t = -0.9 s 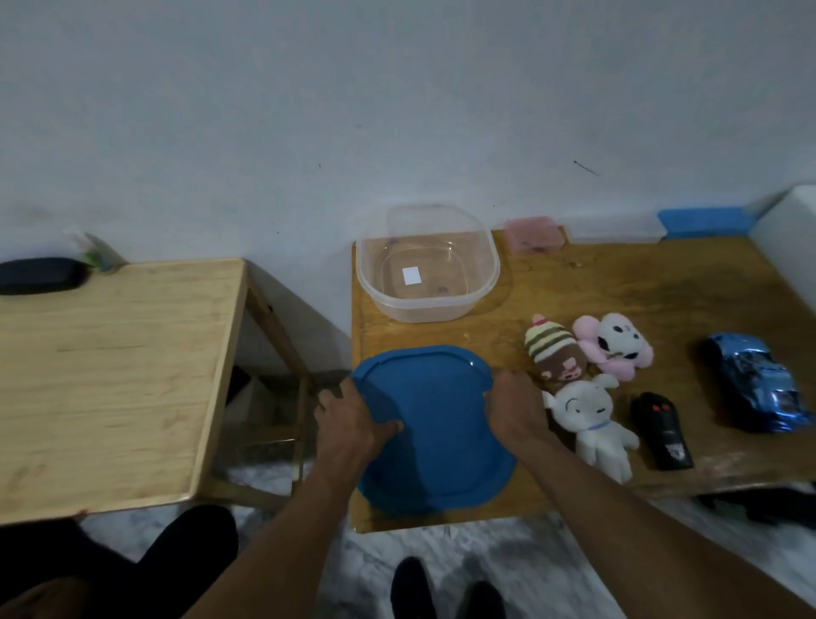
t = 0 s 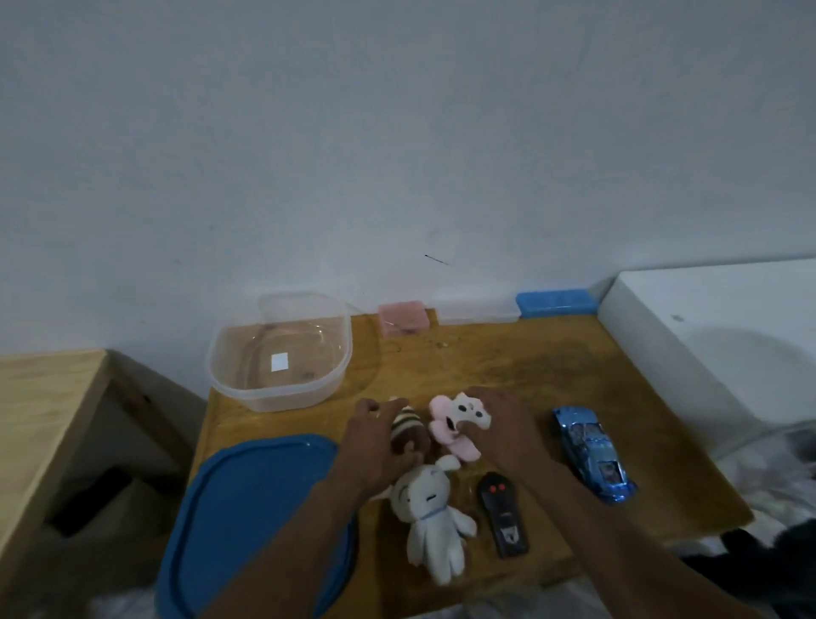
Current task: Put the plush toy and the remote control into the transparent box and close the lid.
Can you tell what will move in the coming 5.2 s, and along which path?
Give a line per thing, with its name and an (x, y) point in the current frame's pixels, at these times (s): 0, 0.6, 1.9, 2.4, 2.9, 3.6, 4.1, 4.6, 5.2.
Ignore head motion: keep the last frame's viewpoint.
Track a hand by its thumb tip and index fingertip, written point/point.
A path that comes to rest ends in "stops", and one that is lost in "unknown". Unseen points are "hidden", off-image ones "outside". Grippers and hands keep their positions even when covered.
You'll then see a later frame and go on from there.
brown striped plush toy: (408, 430) (403, 414) (285, 344) (260, 324) (265, 329) stops
pink and white plush toy: (459, 422) (445, 409) (312, 348) (315, 335) stops
white dog plush toy: (431, 517) (431, 517) (431, 517) (431, 517) (431, 517) (425, 479) (264, 349) (271, 350) (272, 363)
black remote control: (502, 514) (502, 514) (502, 514) (502, 514) (502, 514) (482, 469) (326, 335) (302, 340) (304, 362)
left hand: (421, 453)/(407, 398) (424, 429)/(405, 381) (274, 338)/(266, 302) (287, 336)/(278, 312) (432, 473)/(410, 425) (446, 487)/(422, 434) (268, 353)/(250, 303) (263, 351)/(262, 311) (269, 350)/(262, 320)
right hand: (458, 423)/(464, 401) (453, 412)/(447, 378) (289, 340)/(297, 314) (311, 323)/(311, 303) (461, 435)/(458, 410) (474, 480)/(481, 435) (312, 350)/(323, 311) (289, 346)/(303, 316) (295, 360)/(309, 332)

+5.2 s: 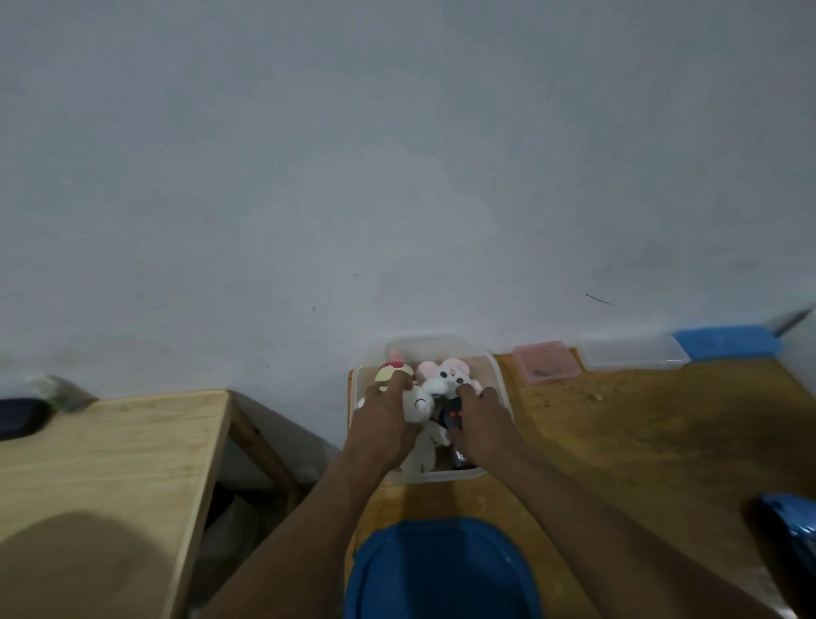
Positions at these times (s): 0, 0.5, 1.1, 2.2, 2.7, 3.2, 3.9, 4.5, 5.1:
blue plastic lid: (442, 581) (442, 581) (442, 581) (445, 618) (442, 500) (425, 419) (430, 406) (432, 411) (433, 412)
white dog plush toy: (420, 428) (426, 446) (421, 443) (426, 478) hidden hidden hidden hidden hidden
black remote control: (453, 425) (459, 435) (459, 437) (478, 471) hidden hidden hidden hidden hidden
left hand: (425, 419)/(412, 380) (420, 428)/(417, 396) (404, 429)/(409, 397) outside (344, 588)/(342, 517) (348, 443)/(355, 426) (361, 426)/(363, 417) (362, 424)/(361, 393) (419, 457)/(392, 376)
right hand: (447, 426)/(457, 390) (460, 426)/(464, 396) (461, 425)/(462, 396) outside/(542, 618) (569, 531)/(554, 526) (501, 411)/(501, 400) (505, 402)/(502, 391) (501, 406)/(500, 377) (482, 445)/(475, 368)

